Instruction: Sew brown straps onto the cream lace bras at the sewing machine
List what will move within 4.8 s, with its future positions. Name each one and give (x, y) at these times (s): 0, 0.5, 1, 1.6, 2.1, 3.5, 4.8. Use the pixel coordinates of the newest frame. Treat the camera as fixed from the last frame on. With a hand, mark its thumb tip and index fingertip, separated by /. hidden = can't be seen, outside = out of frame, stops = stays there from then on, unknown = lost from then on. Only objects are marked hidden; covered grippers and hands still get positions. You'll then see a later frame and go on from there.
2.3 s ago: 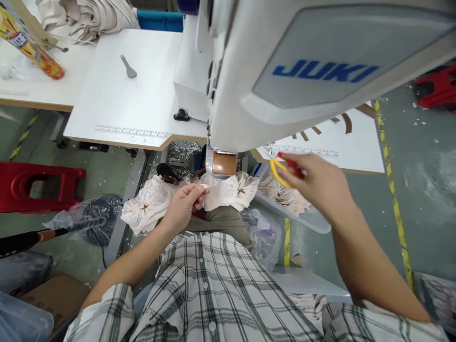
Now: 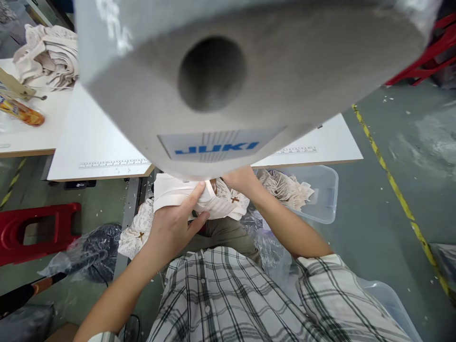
cream lace bra: (196, 196) (196, 196) (195, 198) (200, 198) (206, 197) (225, 218) (295, 210)
left hand: (205, 213)/(201, 183) (204, 212)/(200, 183) (204, 212)/(199, 184) (207, 211)/(200, 184) (207, 207)/(197, 181) (217, 239)/(229, 230) (179, 207)/(185, 198)

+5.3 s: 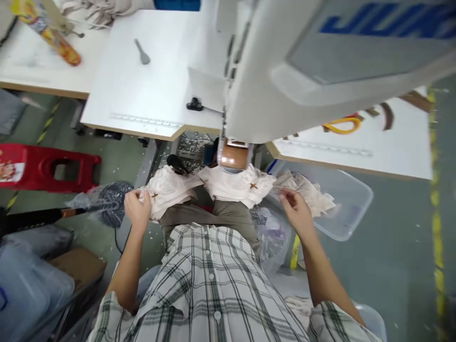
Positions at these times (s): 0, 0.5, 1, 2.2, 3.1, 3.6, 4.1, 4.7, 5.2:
cream lace bra: (251, 214) (174, 225) (280, 256) hidden hidden hidden hidden hidden hidden
cream lace bra: (239, 185) (239, 185) (239, 185) (246, 190) (243, 190) (250, 188) (252, 186) (243, 192) (240, 194)
left hand: (151, 192)/(149, 192) (174, 231)/(164, 239) (273, 228)/(264, 232) (246, 198)/(246, 191) (231, 201)/(232, 203) (241, 198)/(236, 198) (240, 188)/(234, 191) (244, 194)/(248, 195) (241, 191)/(245, 187)
right hand: (277, 195)/(279, 191) (172, 249)/(168, 232) (301, 262)/(272, 234) (257, 200)/(254, 201) (239, 215)/(232, 218) (245, 202)/(238, 205) (254, 200)/(245, 201) (254, 190)/(260, 199) (251, 196)/(248, 199)

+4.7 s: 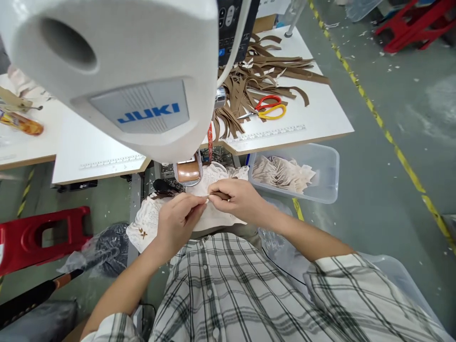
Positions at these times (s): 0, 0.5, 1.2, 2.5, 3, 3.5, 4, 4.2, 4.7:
cream lace bra: (212, 199) (210, 201) (207, 197) (208, 184) (210, 183) (209, 184) (205, 189) (203, 224) (189, 224)
left hand: (202, 204)/(206, 204) (202, 202)/(205, 197) (173, 188)/(189, 178) (186, 181)/(188, 172) (186, 181)/(189, 176) (185, 181)/(187, 170) (179, 184)/(181, 184) (184, 206)/(189, 210) (161, 202)/(161, 204)
right hand: (213, 197)/(218, 203) (211, 203)/(211, 207) (194, 173)/(207, 172) (197, 161)/(190, 160) (198, 159)/(190, 159) (200, 162)/(194, 155) (204, 174)/(207, 179) (198, 223)/(212, 230) (174, 197)/(175, 196)

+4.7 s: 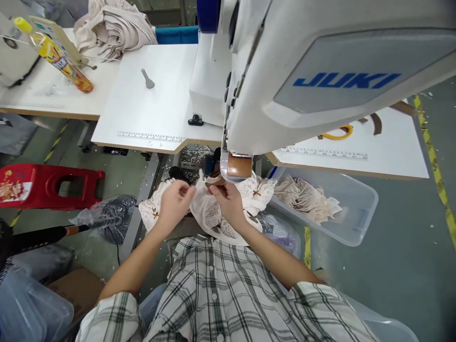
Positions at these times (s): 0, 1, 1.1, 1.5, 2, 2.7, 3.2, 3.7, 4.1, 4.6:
red and yellow scissors: (336, 132) (336, 132) (336, 132) (355, 131) (253, 217) (245, 214) (252, 213) (326, 128) (346, 118) (346, 118)
cream lace bra: (217, 217) (241, 214) (250, 215) (255, 222) (238, 222) (232, 217) (234, 215) (238, 226) (244, 229) (269, 193)
left hand: (195, 186)/(192, 188) (221, 184)/(216, 193) (228, 190)/(220, 201) (234, 188)/(228, 191) (227, 188)/(227, 197) (225, 185)/(222, 196) (219, 182)/(219, 191) (201, 181)/(210, 181) (249, 204)/(238, 209) (240, 178)/(242, 170)
right hand: (211, 185)/(210, 185) (273, 161)/(259, 153) (326, 131)/(314, 114) (357, 135)/(353, 121) (252, 229)/(251, 211) (243, 226)/(241, 205) (252, 219)/(247, 204) (304, 143)/(303, 140) (252, 210)/(233, 197) (258, 151)/(260, 153)

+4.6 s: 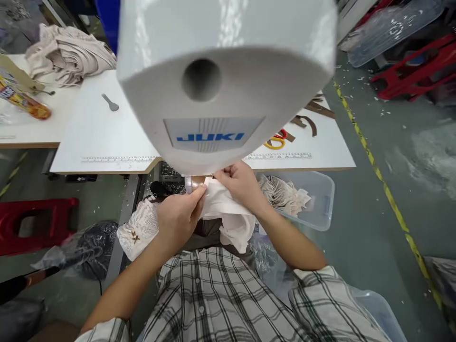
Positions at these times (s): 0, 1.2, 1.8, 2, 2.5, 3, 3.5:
cream lace bra: (228, 209) (227, 200) (227, 202) (225, 203) (224, 199) (219, 201) (211, 227)
left hand: (201, 198)/(204, 189) (195, 186)/(197, 181) (194, 187)/(197, 182) (192, 187)/(195, 181) (187, 185)/(190, 180) (187, 186)/(188, 179) (190, 205)/(191, 198)

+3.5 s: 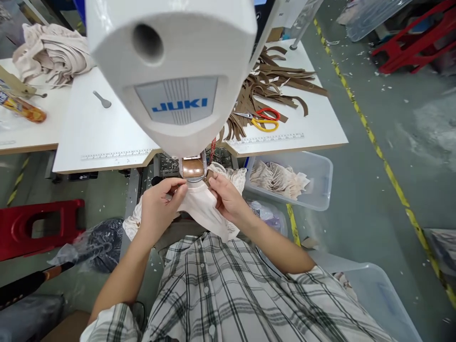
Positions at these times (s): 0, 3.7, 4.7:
left hand: (184, 188)/(185, 182) (202, 246)/(208, 232) (202, 209)/(204, 208)

